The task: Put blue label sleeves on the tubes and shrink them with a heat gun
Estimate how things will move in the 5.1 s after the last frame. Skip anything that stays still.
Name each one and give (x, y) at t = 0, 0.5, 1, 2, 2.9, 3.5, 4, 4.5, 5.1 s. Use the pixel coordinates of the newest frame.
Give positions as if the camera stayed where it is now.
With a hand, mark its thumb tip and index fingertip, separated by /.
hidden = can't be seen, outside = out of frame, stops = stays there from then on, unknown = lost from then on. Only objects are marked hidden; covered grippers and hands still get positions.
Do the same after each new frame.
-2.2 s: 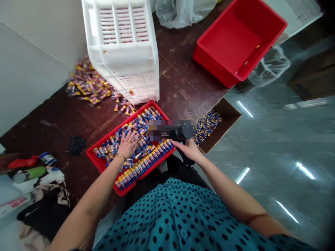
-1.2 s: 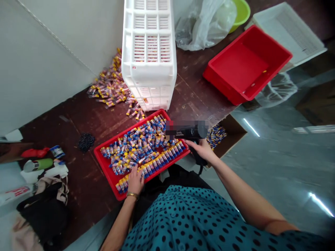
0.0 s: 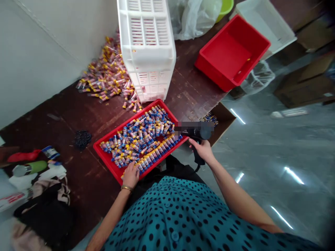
black heat gun: (197, 132) (209, 135) (209, 123) (206, 139) (217, 139) (211, 138) (207, 140) (189, 157) (177, 165)
row of blue-sleeved tubes with yellow caps: (153, 155) (161, 150) (161, 150) (161, 150) (161, 150) (161, 150) (163, 147) (156, 158) (145, 168)
left hand: (137, 170)/(140, 166) (167, 134)/(170, 133) (156, 138)/(157, 130) (140, 143)/(141, 135) (178, 138)/(182, 136) (146, 138)/(151, 134) (157, 156)/(163, 157) (135, 160)/(141, 153) (126, 161)/(133, 158)
right hand: (190, 140)/(190, 142) (205, 142)/(204, 145) (204, 130)/(202, 134) (201, 146)/(201, 149) (212, 146)/(210, 148) (207, 145)/(205, 149) (203, 149)/(203, 151) (187, 168)/(189, 171) (174, 176)/(176, 177)

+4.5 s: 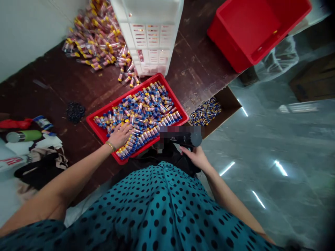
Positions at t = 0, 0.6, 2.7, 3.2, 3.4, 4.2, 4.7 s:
black heat gun: (184, 137) (170, 144) (136, 155) (145, 137) (153, 134) (199, 138) (214, 134)
row of blue-sleeved tubes with yellow caps: (149, 135) (137, 144) (137, 144) (137, 144) (137, 144) (152, 131) (154, 134)
left hand: (129, 137)/(135, 131) (119, 137)/(127, 135) unknown
right hand: (180, 147)/(181, 151) (166, 154)/(168, 155) (134, 168)/(138, 163) (141, 148)/(147, 151) (148, 147)/(153, 151) (192, 145)/(192, 146) (207, 139)/(204, 142)

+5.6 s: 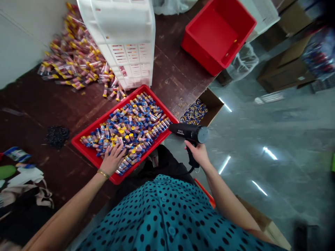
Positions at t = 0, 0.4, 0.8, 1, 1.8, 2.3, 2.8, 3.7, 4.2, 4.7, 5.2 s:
black heat gun: (191, 134) (194, 130) (148, 146) (153, 140) (179, 136) (178, 130) (181, 129) (149, 160) (133, 169) (141, 162) (160, 154)
row of blue-sleeved tubes with yellow caps: (144, 144) (144, 145) (133, 159) (135, 155) (142, 151) (145, 148) (144, 143) (138, 150) stops
left hand: (123, 158)/(128, 150) (121, 169)/(123, 161) (115, 172)/(114, 166) (114, 170)/(113, 166) unknown
right hand: (186, 141)/(186, 143) (187, 138)/(188, 140) (146, 158)/(148, 158) (150, 151)/(153, 151) (174, 146)/(176, 148) (174, 138)/(176, 140) (176, 139)/(178, 140) (148, 172)/(153, 171) (133, 182)/(138, 178) (140, 175)/(145, 173) (157, 166)/(163, 167)

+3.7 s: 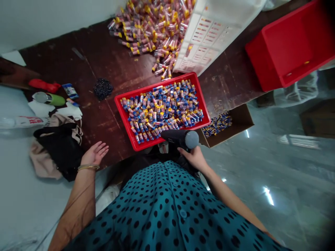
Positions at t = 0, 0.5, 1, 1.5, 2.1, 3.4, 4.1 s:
black heat gun: (182, 139) (164, 140) (174, 137) (193, 138) (164, 145) (192, 130) (217, 134)
left hand: (100, 145)/(102, 143) (104, 150)/(104, 148) (103, 150)/(104, 148) (109, 146)/(109, 144) (105, 148)/(106, 146) (108, 141)/(108, 140) (121, 132)/(122, 130)
right hand: (179, 148)/(181, 150) (163, 151)/(165, 150) (170, 148)/(173, 149) (188, 147)/(190, 152) (164, 156)/(164, 152) (189, 138)/(188, 141) (214, 140)/(211, 142)

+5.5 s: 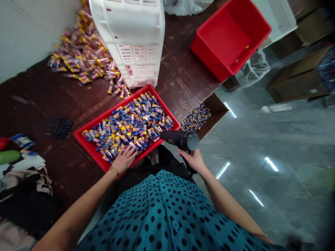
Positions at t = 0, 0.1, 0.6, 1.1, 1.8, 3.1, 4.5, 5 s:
black heat gun: (182, 141) (183, 138) (180, 139) (187, 136) (198, 125) (168, 150) (154, 137) (108, 129)
left hand: (133, 158)/(138, 152) (129, 161)/(133, 154) (121, 161)/(123, 154) (149, 137)/(144, 130) (157, 130)/(161, 126) (106, 172)/(106, 166) (119, 134)/(116, 128) (76, 171)/(75, 166)
right hand: (179, 149)/(180, 151) (178, 148)/(179, 151) (174, 149)/(176, 151) (179, 144)/(181, 144) (191, 133)/(191, 136) (167, 160)/(170, 163) (147, 148)/(153, 152) (106, 143)/(112, 141)

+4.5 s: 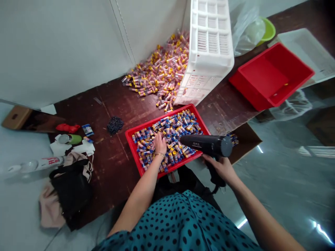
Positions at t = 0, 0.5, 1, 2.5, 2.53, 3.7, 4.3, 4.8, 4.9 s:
black heat gun: (210, 146) (171, 130) (178, 129) (170, 139) (169, 140) (190, 119) (206, 117) (216, 114) (217, 115)
left hand: (161, 139)/(158, 133) (123, 162)/(121, 158) (142, 148)/(140, 143) (107, 173)/(105, 170) (108, 173)/(106, 171) (115, 168)/(114, 165) (137, 147)/(136, 144) (161, 133)/(161, 131) (172, 125)/(171, 122)
right hand: (203, 155)/(205, 160) (168, 141)/(169, 142) (176, 140)/(176, 140) (169, 150)/(169, 145) (168, 151)/(168, 145) (185, 127)/(186, 127) (200, 126)/(198, 125) (211, 120)/(209, 121) (214, 121)/(212, 121)

